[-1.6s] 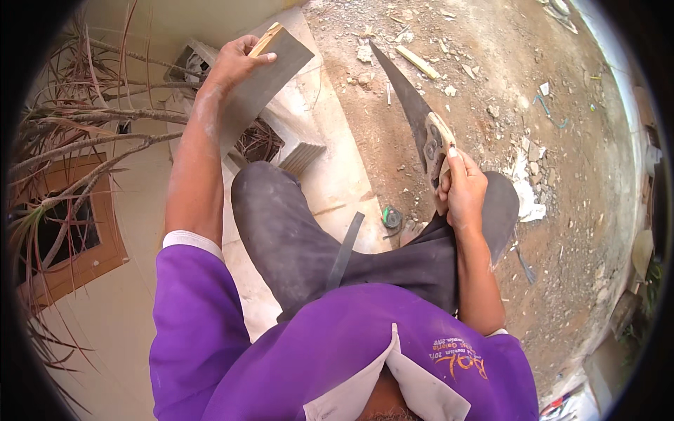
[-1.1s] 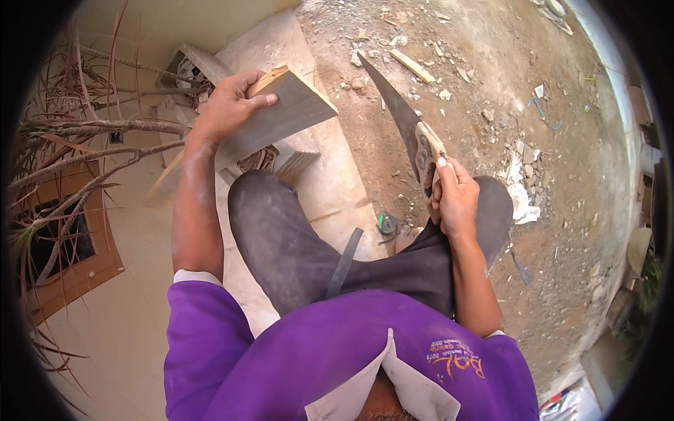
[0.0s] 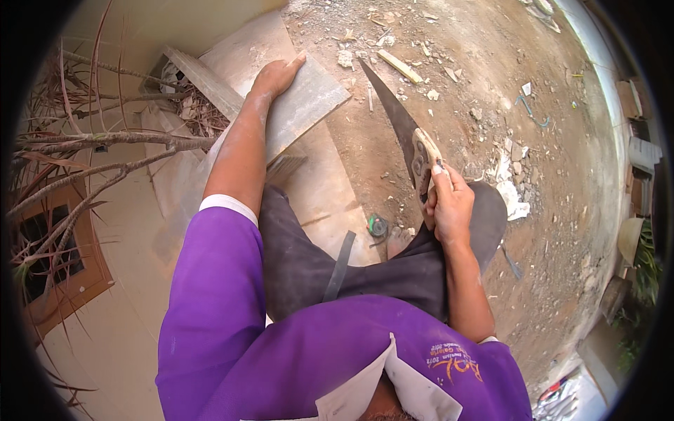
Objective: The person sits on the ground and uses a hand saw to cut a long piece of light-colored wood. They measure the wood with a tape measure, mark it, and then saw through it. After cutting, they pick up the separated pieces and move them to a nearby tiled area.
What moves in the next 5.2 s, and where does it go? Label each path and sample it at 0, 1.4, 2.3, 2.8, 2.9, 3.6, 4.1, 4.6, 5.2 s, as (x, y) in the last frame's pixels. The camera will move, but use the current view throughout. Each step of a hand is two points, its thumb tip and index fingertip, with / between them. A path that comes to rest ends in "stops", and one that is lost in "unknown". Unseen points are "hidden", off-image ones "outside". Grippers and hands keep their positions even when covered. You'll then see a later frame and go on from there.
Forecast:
long grey wooden plank: (270, 132) (237, 161) (270, 126) (266, 119) (258, 124) (253, 129) (263, 130) (267, 121) (267, 121)
hand saw with wooden handle: (406, 131) (420, 121) (390, 113) (391, 92) (385, 79) (383, 114) (385, 108) stops
left hand: (304, 59)/(289, 67) (357, 99)/(356, 83) (272, 115)/(257, 86) (287, 155)/(263, 98) (286, 157)/(264, 101) (278, 163)/(268, 106) (271, 162)/(259, 104) (293, 283)/(276, 243) (247, 374)/(241, 349)
right hand: (435, 168)/(430, 164) (445, 147)/(439, 159) (415, 150)/(415, 149) (400, 135)/(411, 125) (385, 127)/(397, 110) (368, 173)/(367, 167) (344, 238)/(346, 231) (345, 306)/(348, 294) outside

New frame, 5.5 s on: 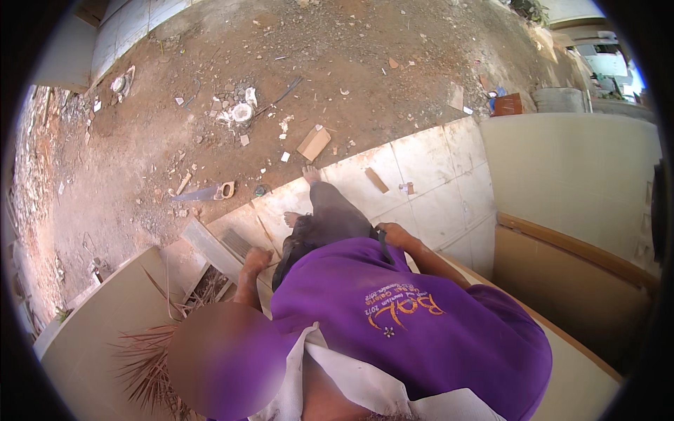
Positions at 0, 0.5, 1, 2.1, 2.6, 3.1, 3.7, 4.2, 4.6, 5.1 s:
left hand: (273, 255)/(268, 258) (271, 245)/(268, 252) (290, 144)/(286, 157) (271, 47)/(264, 61) (258, 107)/(259, 115) (218, 25)/(227, 44) outside/(215, 9) outside/(213, 6) outside/(207, 4) outside/(209, 2)
right hand: (377, 239)/(378, 235) (402, 195)/(405, 195) (410, 170)/(410, 170) (401, 89)/(404, 95) outside outside outside outside outside outside

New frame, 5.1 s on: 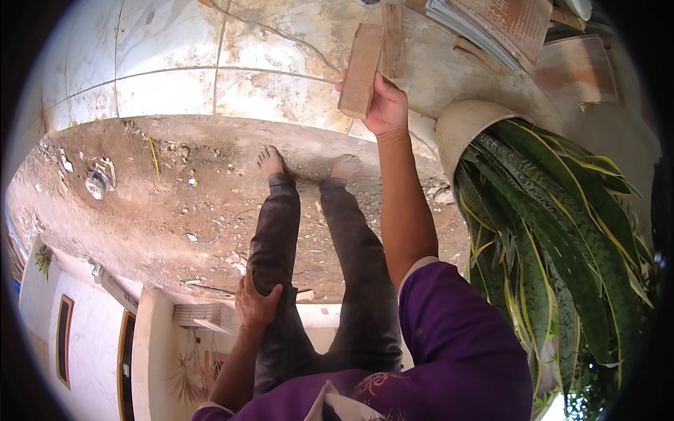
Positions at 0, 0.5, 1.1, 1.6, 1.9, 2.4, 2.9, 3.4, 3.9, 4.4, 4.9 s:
short wooden block: (360, 71) (360, 80) (304, 142) (289, 257) (289, 253) (290, 243) (297, 246) (180, 374) hidden hidden hidden
thin wooden slat: (393, 40) (393, 40) (396, 44) (366, 48) (369, 26) (369, 18) (370, 9) stops
cracked cement-stained wooden block: (479, 55) (479, 55) (479, 55) (479, 55) (479, 55) (474, 49) (408, 77) (322, 380) hidden hidden hidden
left hand: (279, 288)/(249, 269) (288, 162)/(274, 153) (309, 143)/(306, 135) (295, 259)/(292, 250) (294, 257)/(291, 247) (277, 232)/(290, 236) (301, 248)/(299, 241) (199, 326)/(210, 300) unknown
right hand: (382, 71)/(350, 60) (340, 86)/(366, 73) (391, 70)/(415, 63) (370, 67)/(361, 60) (358, 38)/(354, 40) (468, 54)/(492, 54) (401, 65)/(406, 72) (353, 222)/(346, 206) unknown

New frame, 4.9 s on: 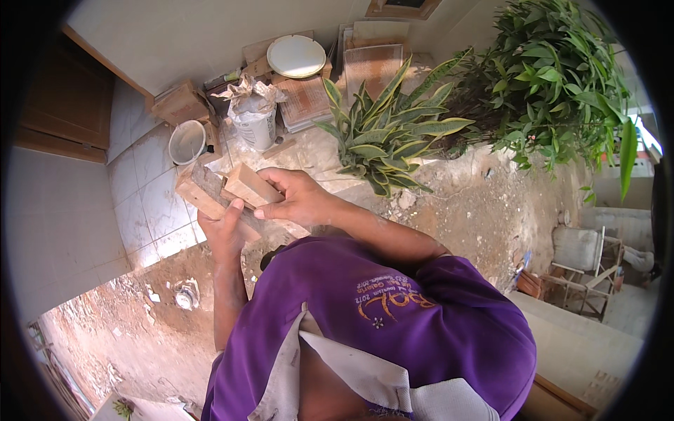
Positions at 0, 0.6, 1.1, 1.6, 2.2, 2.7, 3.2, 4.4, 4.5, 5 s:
short wooden block: (214, 200) (211, 198) (197, 196) (236, 174) (253, 167) (243, 170) (256, 189) hidden hidden hidden
cracked cement-stained wooden block: (256, 192) (246, 183) (247, 176) (289, 179) (345, 176) (340, 158) (296, 142) (298, 195) (304, 189) (324, 175)
left hand: (237, 200)/(223, 180) (209, 193)/(213, 167) (196, 185)/(201, 164) (244, 159)/(249, 150) (238, 144)/(255, 138) (221, 156)/(204, 133) (244, 183)/(219, 169) (281, 262)/(261, 271) (286, 271)/(270, 279) (356, 329)/(358, 333)
right hand: (260, 216)/(252, 184) (285, 208)/(276, 167) (284, 201)/(274, 165) (305, 215)/(308, 180) (352, 193)/(338, 190) (346, 192)/(326, 167) (299, 168)/(287, 154) (310, 203)/(305, 201) (314, 200)/(311, 198) (332, 186)/(333, 180)

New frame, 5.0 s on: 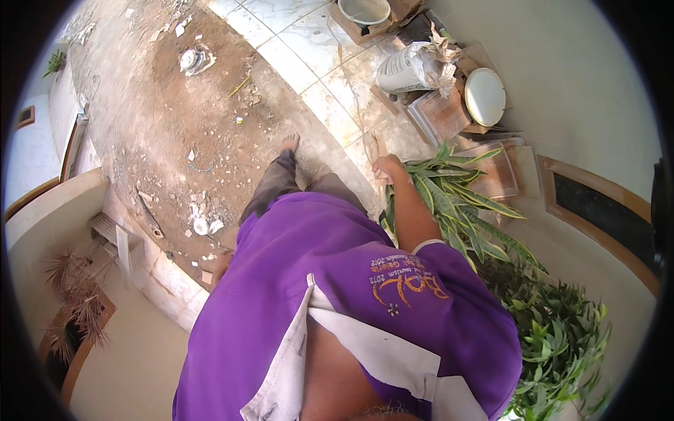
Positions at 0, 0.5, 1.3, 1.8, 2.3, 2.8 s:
cracked cement-stained wooden block: (377, 156) (384, 127) (401, 116) (401, 116) hidden hidden
left hand: (237, 250)/(232, 252) (209, 250)/(205, 251) (220, 226)/(232, 235) (198, 207)/(211, 216) (178, 174)/(179, 176) (142, 168)/(148, 172)
right hand: (372, 169)/(377, 167) (389, 133)/(394, 127) (350, 201)/(358, 194) (353, 133)/(363, 132) (266, 90)/(275, 88) (199, 39)/(209, 36)

